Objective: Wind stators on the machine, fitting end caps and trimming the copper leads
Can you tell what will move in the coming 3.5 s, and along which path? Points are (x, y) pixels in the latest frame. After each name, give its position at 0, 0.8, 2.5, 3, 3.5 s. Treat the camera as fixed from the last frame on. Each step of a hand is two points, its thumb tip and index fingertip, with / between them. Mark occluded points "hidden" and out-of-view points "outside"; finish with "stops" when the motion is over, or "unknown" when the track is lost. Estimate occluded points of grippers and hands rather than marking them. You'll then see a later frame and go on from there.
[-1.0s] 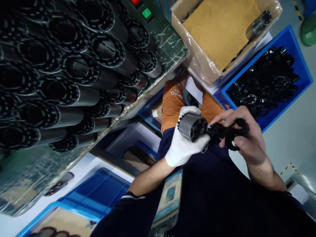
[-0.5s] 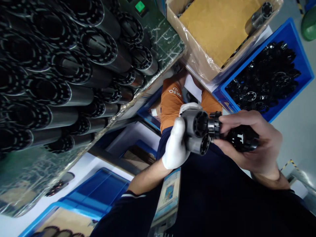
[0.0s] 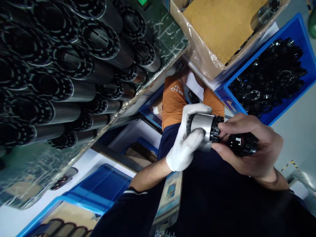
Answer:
pair of steel stator cores: (196, 126) (191, 119) (197, 122) (183, 139) outside
handful of black plastic end caps: (236, 140) (226, 132) hidden hidden hidden
right hand: (209, 142)/(214, 133) (216, 135)/(211, 119) (255, 86)/(255, 77) (201, 168)/(168, 122) (204, 128)/(196, 121)

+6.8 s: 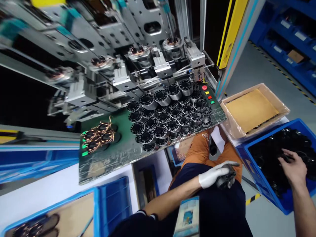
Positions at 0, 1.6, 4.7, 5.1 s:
pair of steel stator cores: (226, 178) hidden (234, 165) (234, 166)
handful of black plastic end caps: (287, 159) (256, 178) (250, 174) (249, 175)
right hand: (279, 156)/(282, 150) (244, 173)/(244, 169) (244, 168)/(242, 162) (240, 165)/(239, 166)

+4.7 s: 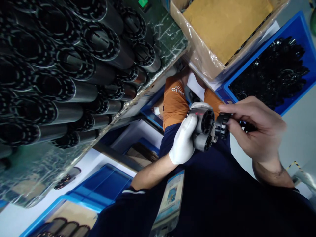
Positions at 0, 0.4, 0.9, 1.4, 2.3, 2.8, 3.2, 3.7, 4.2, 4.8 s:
pair of steel stator cores: (201, 128) (203, 129) (200, 129) (197, 129) (195, 119) (195, 116) (131, 74) outside outside outside
handful of black plastic end caps: (232, 126) (232, 128) (226, 129) (226, 128) (207, 133) hidden hidden hidden hidden hidden
left hand: (191, 110)/(208, 109) (196, 119)/(205, 113) unknown
right hand: (224, 118)/(219, 113) (218, 116)/(215, 121) (215, 117)/(213, 123) (212, 123)/(207, 118) (202, 146)/(210, 129) unknown

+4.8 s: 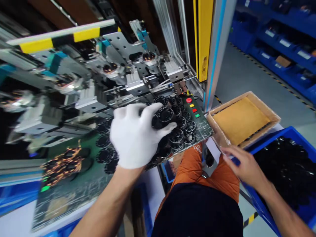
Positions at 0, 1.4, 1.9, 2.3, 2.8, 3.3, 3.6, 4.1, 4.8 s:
yellow-brown cardboard sheet: (240, 121) (217, 156) hidden hidden hidden hidden hidden hidden hidden
pair of steel stator cores: hidden hidden hidden hidden hidden (240, 134) (234, 150) (220, 208) (214, 204)
handful of black plastic end caps: hidden hidden hidden hidden hidden (272, 178) (288, 183) (259, 234) (237, 234)
left hand: (173, 121)/(157, 104) (189, 170)/(191, 168) unknown
right hand: (223, 155)/(218, 150) (228, 201)/(223, 190) (262, 180)/(268, 174) (266, 184)/(274, 179) (262, 185)/(267, 180) (263, 176)/(265, 171) (276, 175)/(278, 172) (231, 235)/(243, 236) (225, 230)/(220, 236)

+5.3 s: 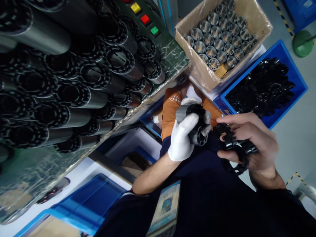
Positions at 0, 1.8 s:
handful of black plastic end caps: (234, 145) (220, 127)
left hand: (200, 112)/(197, 104) (185, 111)/(197, 117)
right hand: (212, 152)/(223, 145) (207, 130)/(206, 126)

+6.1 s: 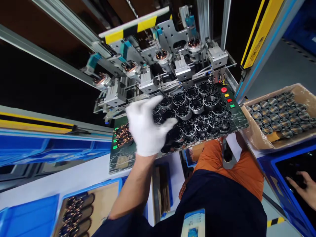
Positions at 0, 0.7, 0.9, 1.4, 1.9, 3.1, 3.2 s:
pair of steel stator cores: (164, 117) (167, 120) (167, 120) (177, 116) (182, 114) hidden hidden
pair of steel stator cores: hidden hidden hidden hidden hidden (272, 178) (264, 181)
handful of black plastic end caps: hidden hidden hidden hidden (294, 174) outside outside
left hand: (177, 116)/(161, 97) (175, 123)/(169, 115) (180, 123)/(169, 110) (187, 115)/(183, 111) (264, 133)/(265, 123) (283, 174)/(274, 162) (273, 170)/(271, 156)
right hand: (288, 177)/(293, 173) (282, 171)/(286, 171) (283, 170)/(287, 171) (282, 170)/(285, 171) (285, 170)/(290, 168) (314, 199)/outside (304, 206)/(312, 202)

